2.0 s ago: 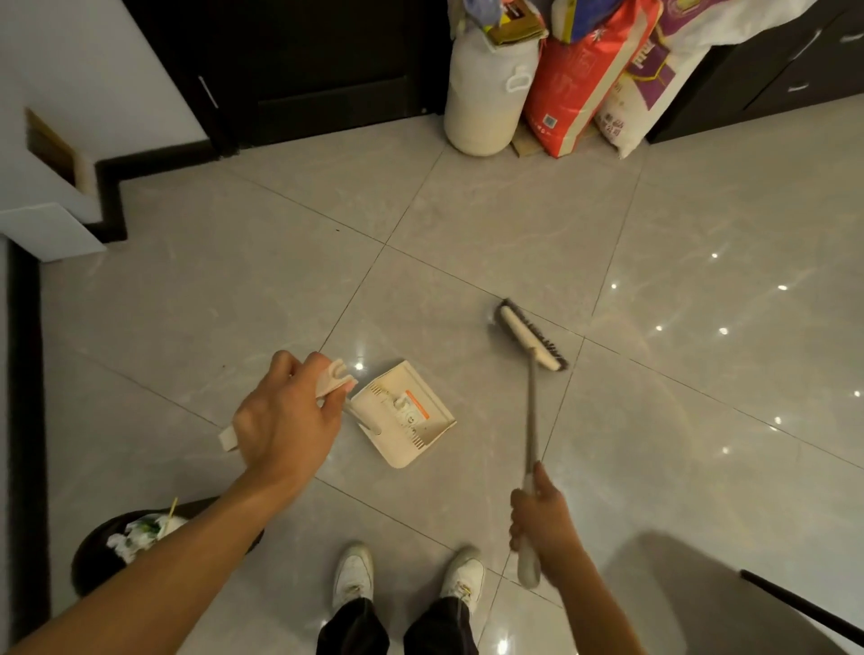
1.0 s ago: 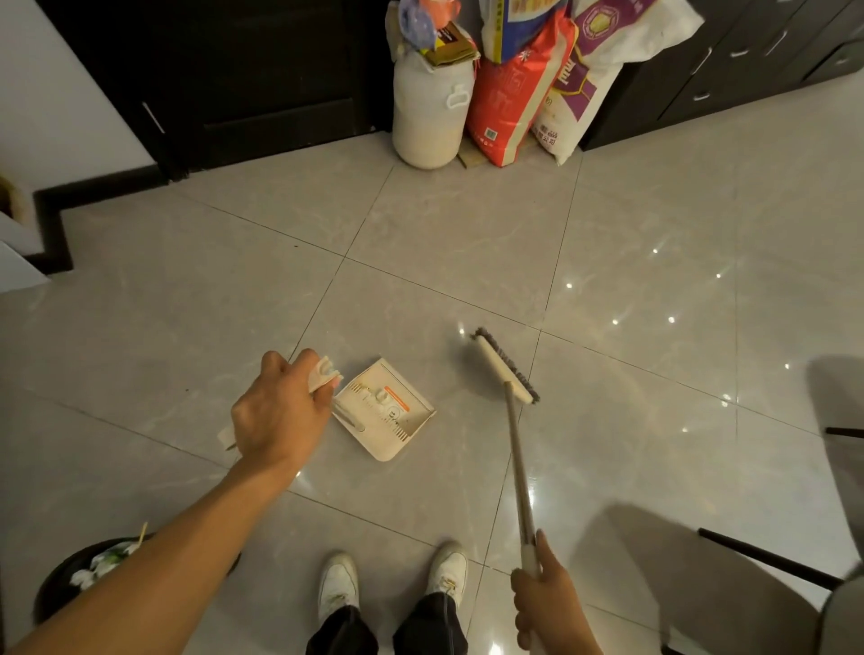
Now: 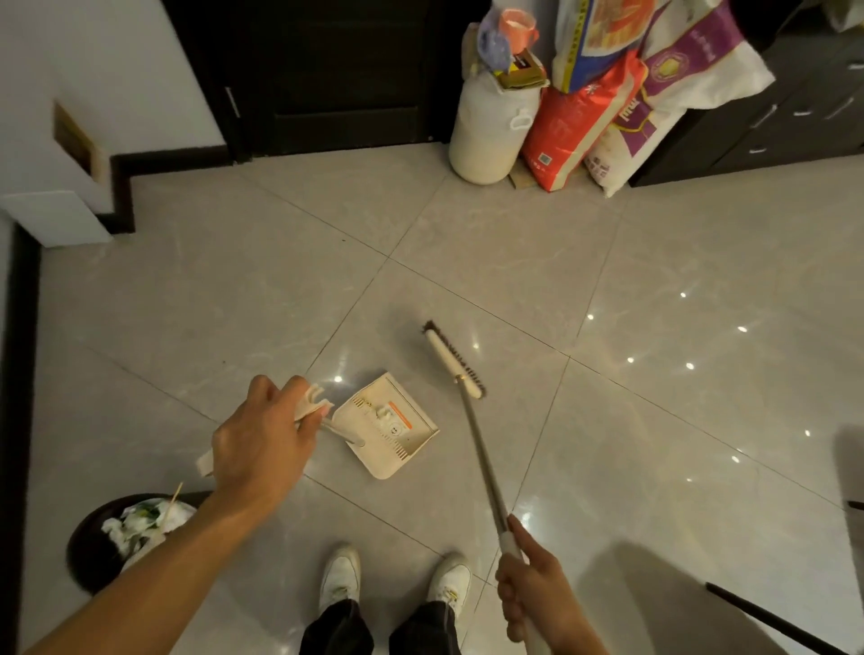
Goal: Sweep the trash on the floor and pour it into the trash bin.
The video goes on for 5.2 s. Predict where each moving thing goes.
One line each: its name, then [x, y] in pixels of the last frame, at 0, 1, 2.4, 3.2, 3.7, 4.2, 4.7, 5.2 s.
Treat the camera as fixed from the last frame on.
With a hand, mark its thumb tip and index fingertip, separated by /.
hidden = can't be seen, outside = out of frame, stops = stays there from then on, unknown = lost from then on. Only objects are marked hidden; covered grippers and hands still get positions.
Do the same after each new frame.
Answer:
long-handled cream broom: [478, 443] [388, 450] [376, 340] [297, 311] [216, 294] [71, 379] [111, 235] [25, 279]
long-handled cream dustpan: [378, 424] [279, 413] [227, 381] [194, 370] [40, 387] outside outside outside
left hand: [322, 418]/[303, 401] [220, 403]/[194, 389] [173, 388]/[143, 386] [108, 399]/[80, 416] outside outside outside outside
right hand: [503, 570]/[503, 517] [424, 578]/[417, 531] [380, 400]/[391, 384] [362, 371]/[352, 340] [246, 341]/[248, 323] [170, 406]/[162, 393] [169, 274]/[166, 254] [90, 285]/[82, 292]

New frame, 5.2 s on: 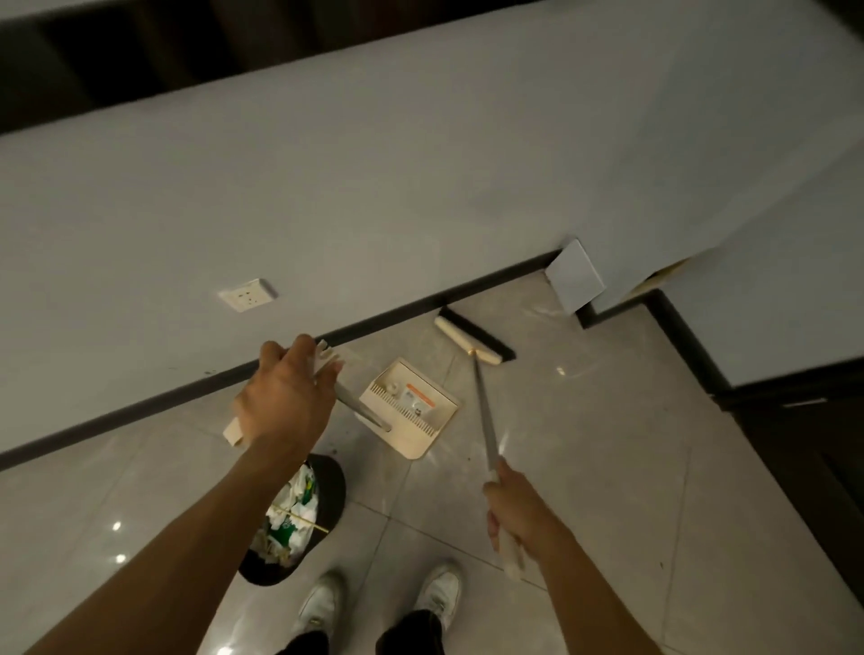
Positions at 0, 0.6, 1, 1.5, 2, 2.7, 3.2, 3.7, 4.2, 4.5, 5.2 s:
long-handled cream broom: [485, 412] [520, 460] [530, 473] [523, 493] [513, 564] [387, 523] [387, 452] [447, 551] outside outside outside
long-handled cream dustpan: [400, 409] [409, 420] [435, 431] [440, 440] [341, 484] [295, 485] [294, 521] outside outside outside outside
left hand: [336, 361]/[311, 353] [358, 394]/[341, 370] [403, 393]/[389, 371] [398, 388]/[379, 372] [313, 456]/[308, 428] [260, 459]/[250, 436] [273, 506]/[257, 481] outside outside outside outside
right hand: [490, 486]/[485, 456] [514, 567]/[534, 528] [518, 575]/[519, 525] [521, 652]/[537, 582] outside/[501, 615] outside/[392, 629] [410, 521]/[410, 484] [521, 602]/[491, 564] outside outside outside

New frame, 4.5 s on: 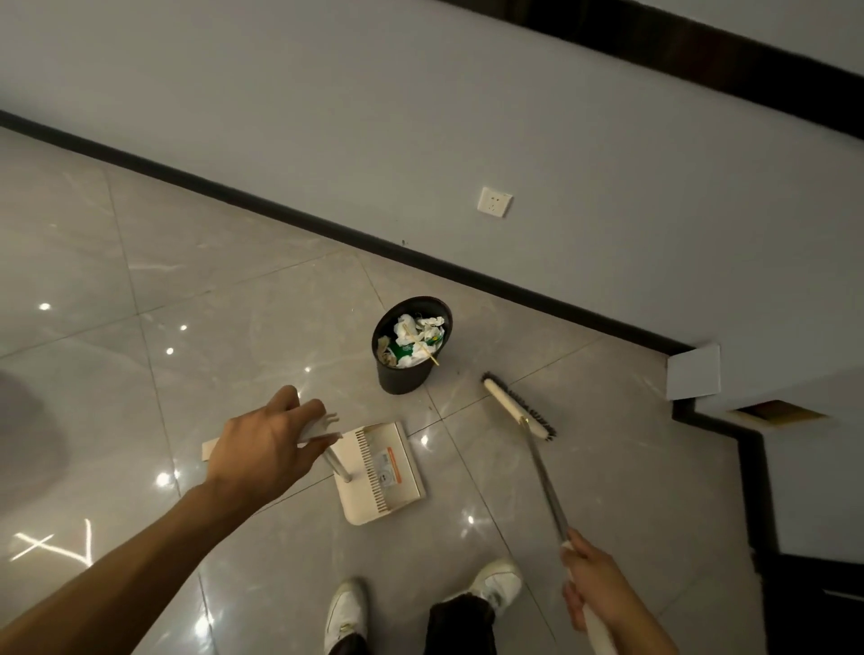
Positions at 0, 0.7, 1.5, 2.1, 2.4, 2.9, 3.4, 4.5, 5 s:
long-handled cream broom: [544, 479] [477, 504] [392, 511] [405, 492] [366, 486] [321, 506] [359, 411] [497, 437] [508, 450]
long-handled cream dustpan: [369, 471] [346, 457] [314, 461] [280, 477] [217, 496] [236, 474] [225, 420] [350, 259] [374, 274]
left hand: [334, 446]/[318, 426] [306, 427]/[286, 415] [269, 425]/[249, 410] [217, 462]/[193, 453] [147, 473]/[120, 468] [175, 442]/[148, 434] [95, 416]/[57, 412] [311, 340]/[335, 297] [329, 341]/[356, 313]
right hand: [566, 558]/[565, 529] [494, 614]/[494, 587] [403, 612]/[411, 570] [431, 592]/[436, 550] [380, 571]/[389, 530] [368, 606]/[372, 552] [403, 553]/[412, 482] [513, 550]/[521, 512] [517, 561]/[530, 524]

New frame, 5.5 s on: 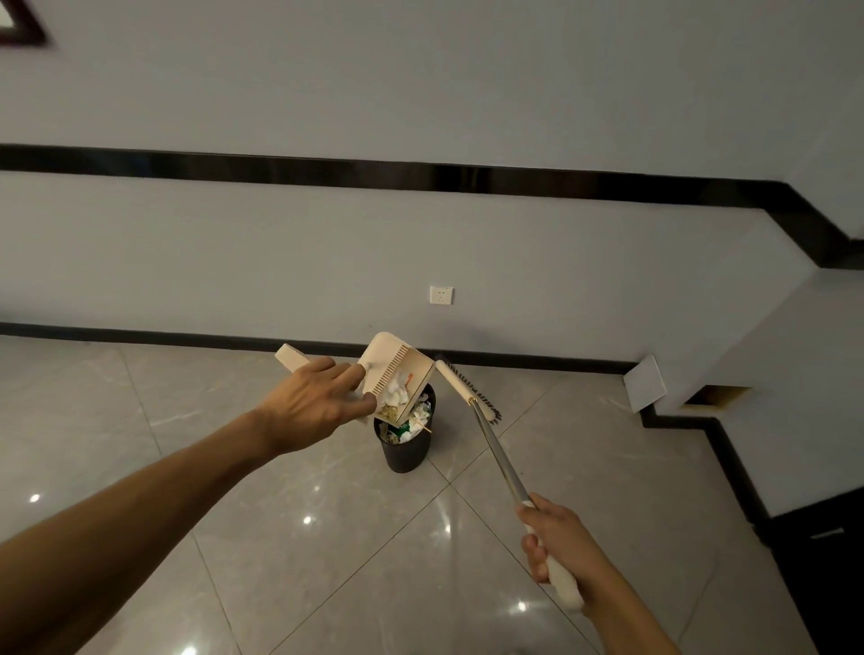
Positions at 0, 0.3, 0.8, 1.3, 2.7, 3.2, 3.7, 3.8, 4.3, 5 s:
long-handled cream broom: [497, 452] [506, 456] [510, 472] [514, 473] [559, 461] [574, 459] [520, 504] [486, 509] [354, 475] [291, 411]
long-handled cream dustpan: [389, 373] [389, 366] [396, 366] [408, 364] [435, 353] [389, 388] [303, 469] [299, 474] [289, 464] [212, 455]
crumpled white tissue trash: [396, 393] [409, 408] stops
left hand: [339, 411]/[365, 399] [352, 426]/[376, 419] [350, 432]/[376, 423] [354, 416]/[378, 408] [380, 369]/[380, 349] [272, 351]/[231, 347] [227, 441]/[207, 434] [228, 451]/[212, 437] [223, 443]/[212, 430] [152, 472]/[133, 470]
right hand: [516, 513]/[521, 494] [526, 516]/[527, 502] [529, 523]/[527, 525] [534, 517]/[531, 517] [582, 494]/[577, 501] [589, 502]/[587, 501] [526, 545]/[520, 548] [491, 564]/[483, 567] [357, 543]/[364, 527] [300, 443]/[306, 431]

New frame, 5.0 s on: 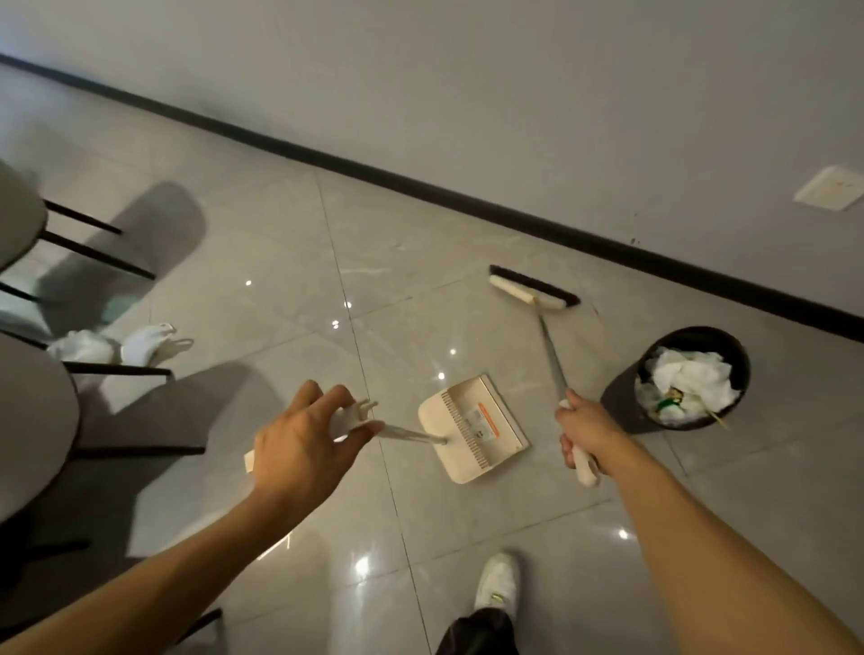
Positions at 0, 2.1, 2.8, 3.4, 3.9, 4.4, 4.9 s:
long-handled cream broom: [551, 351] outside outside outside outside outside outside
long-handled cream dustpan: [464, 429] outside outside outside outside outside outside
left hand: [378, 430]/[352, 416] outside outside outside outside/[609, 620] outside outside
right hand: [562, 413]/[565, 388] outside outside outside outside unknown

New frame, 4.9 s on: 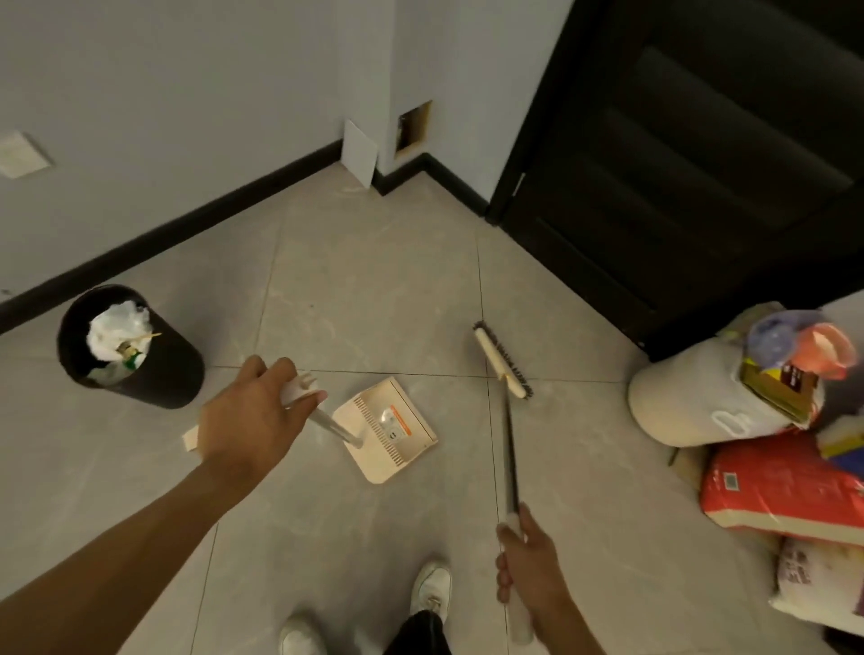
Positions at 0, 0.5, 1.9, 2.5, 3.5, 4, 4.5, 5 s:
long-handled cream broom: [510, 446] [508, 430] [500, 517] outside [742, 634] [718, 536] [659, 515] [601, 489]
long-handled cream dustpan: [378, 429] [412, 417] [490, 496] [701, 569] [655, 518] [667, 458] [652, 435] [528, 406]
left hand: [322, 389]/[294, 382] [374, 363]/[343, 357] [479, 461]/[456, 439] [684, 536]/[665, 508] [627, 473]/[601, 452] [662, 406]/[637, 389] [655, 398]/[627, 379] [523, 370]/[501, 357]
right hand: [500, 535]/[519, 501] [516, 503]/[514, 468] outside/[494, 642] outside outside [679, 576]/[687, 558] [658, 637]/[655, 587] [579, 576]/[581, 538]

